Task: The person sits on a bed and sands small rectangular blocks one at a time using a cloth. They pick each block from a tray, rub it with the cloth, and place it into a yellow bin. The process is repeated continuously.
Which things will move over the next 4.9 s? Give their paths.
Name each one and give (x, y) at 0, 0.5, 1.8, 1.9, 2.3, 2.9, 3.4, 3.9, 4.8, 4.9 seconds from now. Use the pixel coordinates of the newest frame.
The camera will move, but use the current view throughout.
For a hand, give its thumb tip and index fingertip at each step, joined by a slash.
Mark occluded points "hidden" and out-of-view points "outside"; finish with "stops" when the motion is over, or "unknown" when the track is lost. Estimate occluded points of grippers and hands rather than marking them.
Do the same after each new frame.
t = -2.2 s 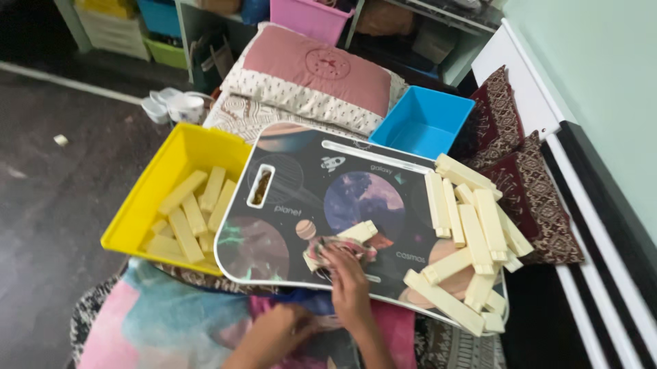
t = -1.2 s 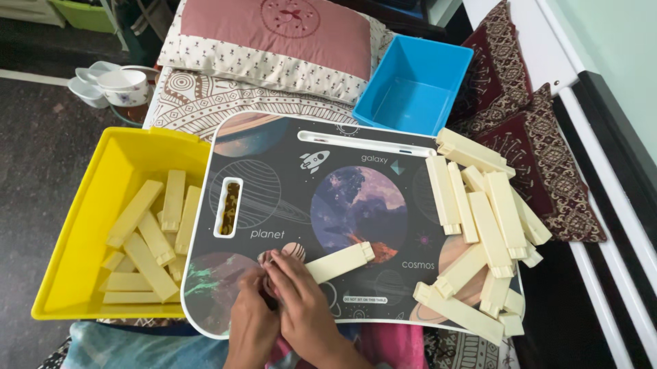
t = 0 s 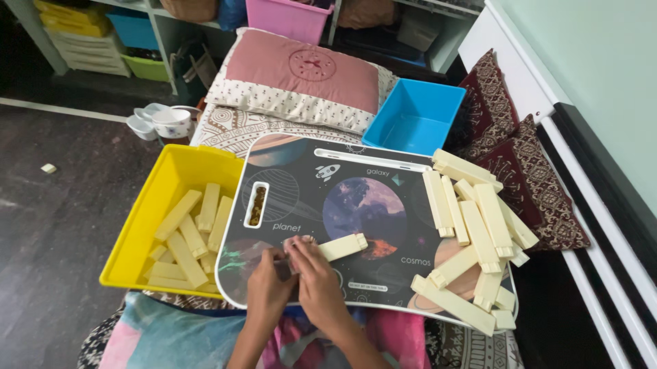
cream rectangular block: (333, 250) (326, 252) (316, 250) (314, 250) (315, 250) (320, 255) (316, 251) (323, 249) (321, 254) (322, 254)
pink checked cloth: (299, 250) (348, 235) (331, 236) (329, 236) (330, 236) (348, 237) (326, 240) (305, 263) (348, 232) (350, 233)
left hand: (298, 269)/(280, 254) (302, 259)/(292, 257) (290, 297)/(281, 279) (293, 294)/(278, 276) (295, 292)/(279, 283) (307, 297)/(300, 275) (291, 275)/(280, 249) (291, 275)/(279, 246) (296, 277)/(284, 257) (297, 277)/(285, 257)
right hand: (307, 270)/(293, 242) (354, 247)/(356, 229) (338, 257)/(330, 227) (337, 257)/(330, 227) (337, 258)/(330, 228) (350, 252)/(349, 226) (325, 259)/(317, 235) (318, 271)/(310, 252) (344, 245)/(350, 224) (347, 246)/(350, 227)

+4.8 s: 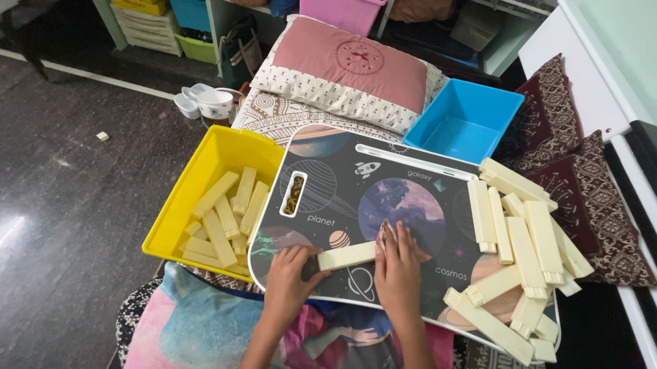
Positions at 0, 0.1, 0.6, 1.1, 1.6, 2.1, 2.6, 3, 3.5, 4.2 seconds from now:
pink checked cloth: (386, 236) (387, 236) (384, 239) (334, 259) (390, 267) (382, 239) (391, 239) (383, 243) (341, 248) (388, 240)
right hand: (380, 248)/(388, 227) (382, 249)/(387, 230) (379, 259)/(387, 234) (339, 272)/(336, 255) (431, 247)/(424, 249) (385, 252)/(385, 236) (389, 266)/(387, 242) (386, 265)/(383, 245) (344, 270)/(341, 245) (400, 257)/(398, 230)

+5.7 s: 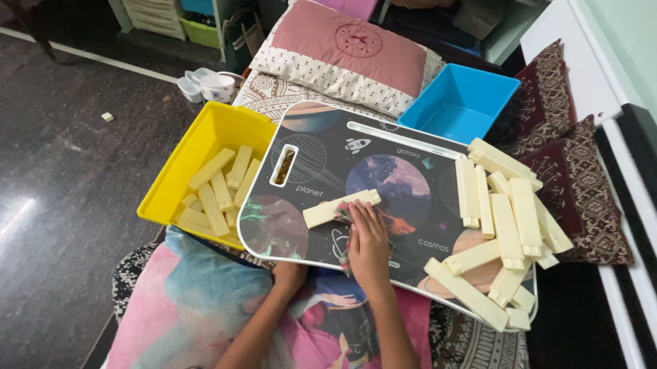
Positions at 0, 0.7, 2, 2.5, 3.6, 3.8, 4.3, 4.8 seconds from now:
pink checked cloth: (346, 218) (346, 220) (372, 197) (331, 208) (343, 209) (344, 212) (353, 210) (360, 209)
left hand: (307, 257)/(304, 248) (312, 265)/(310, 258) (319, 238)/(314, 212) (315, 238)/(311, 213) (321, 233)/(312, 211) (321, 235)/(312, 214) (334, 258)/(328, 233) (447, 300)/(449, 267)
right hand: (355, 226)/(351, 202) (354, 229)/(351, 205) (372, 214)/(372, 193) (328, 226)/(327, 209) (349, 227)/(340, 203) (348, 231)/(335, 209) (357, 229)/(351, 208) (359, 231)/(352, 205)

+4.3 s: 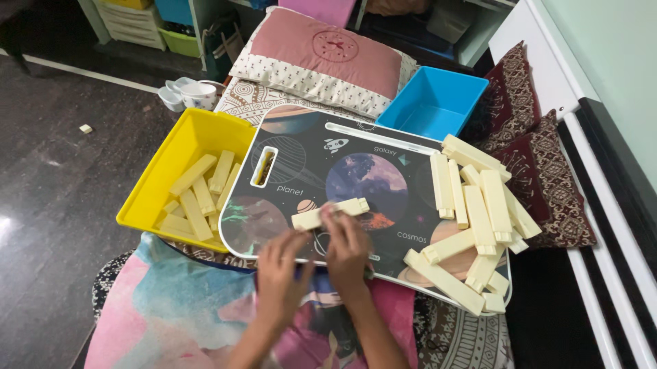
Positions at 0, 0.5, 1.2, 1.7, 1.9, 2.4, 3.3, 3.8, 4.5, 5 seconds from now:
pink checked cloth: (331, 214) (339, 213) (346, 210) (360, 206) (361, 208) (353, 210) (315, 221) (298, 235) (341, 216) (372, 209)
left hand: (312, 261)/(305, 237) (420, 296)/(420, 265) (304, 243)/(293, 210) (307, 249)/(300, 218) (306, 249)/(300, 218) (306, 249)/(301, 222) (302, 248)/(300, 222) (301, 249)/(292, 216) (306, 249)/(294, 222) (307, 247)/(297, 223)
right hand: (335, 233)/(328, 213) (338, 235)/(330, 210) (348, 232)/(341, 205) (355, 229)/(354, 200) (355, 233)/(354, 203) (346, 234)/(345, 206) (316, 237)/(309, 219) (305, 250)/(300, 242) (345, 232)/(336, 215) (362, 225)/(369, 203)

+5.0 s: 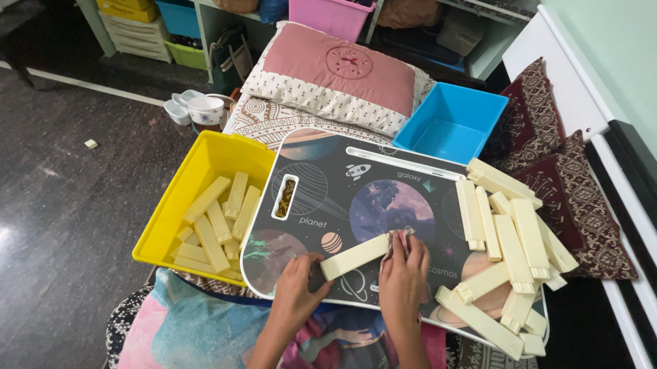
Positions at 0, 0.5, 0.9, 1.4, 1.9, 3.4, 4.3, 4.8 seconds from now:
pink checked cloth: (400, 242) (391, 231) (369, 238) (377, 230) (335, 261) (393, 237) (355, 253) (356, 253)
left hand: (331, 283)/(321, 257) (331, 285)/(323, 260) (331, 285)/(323, 261) (332, 285)/(323, 262) (328, 284)/(320, 260) (331, 277)/(326, 263) (319, 306)/(303, 290) (320, 295)/(303, 276)
right hand: (390, 259)/(397, 235) (382, 238)/(384, 226) (361, 248)/(359, 238) (379, 245)/(371, 229) (331, 277)/(325, 266) (390, 258)/(389, 233) (361, 267)/(353, 245) (362, 266)/(352, 243)

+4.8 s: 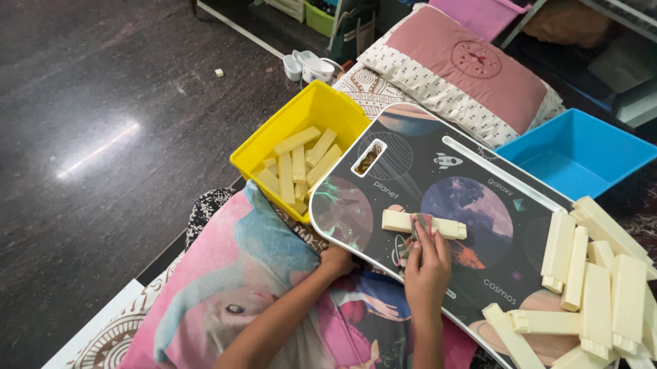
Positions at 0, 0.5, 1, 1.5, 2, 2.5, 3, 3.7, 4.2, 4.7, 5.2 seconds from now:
cream rectangular block: (423, 224) (423, 226) (412, 220) (410, 231) (424, 235) (420, 235) (423, 234) (417, 242) (420, 235) (426, 240) (415, 232)
pink checked cloth: (417, 232) (417, 234) (414, 232) (438, 240) (386, 223) (455, 227) (416, 223) (452, 230) (460, 223) (395, 224) (425, 237)
left hand: (361, 266)/(351, 244) (353, 258)/(349, 248) (386, 239)/(385, 203) (376, 241)/(383, 215) (375, 242)/(380, 200) (386, 243)/(386, 218) (385, 246)/(386, 220) (387, 254)/(386, 232) (386, 242)/(384, 227) (381, 243)/(375, 227) (383, 232)/(381, 220)
right hand: (418, 246)/(417, 221) (417, 247)/(416, 225) (416, 245)/(419, 222) (445, 245)/(447, 214) (386, 248)/(380, 229) (449, 259)/(451, 229) (413, 252)/(408, 228) (448, 257)/(450, 232) (448, 247)/(459, 217) (395, 249)/(392, 228) (422, 254)/(426, 238)

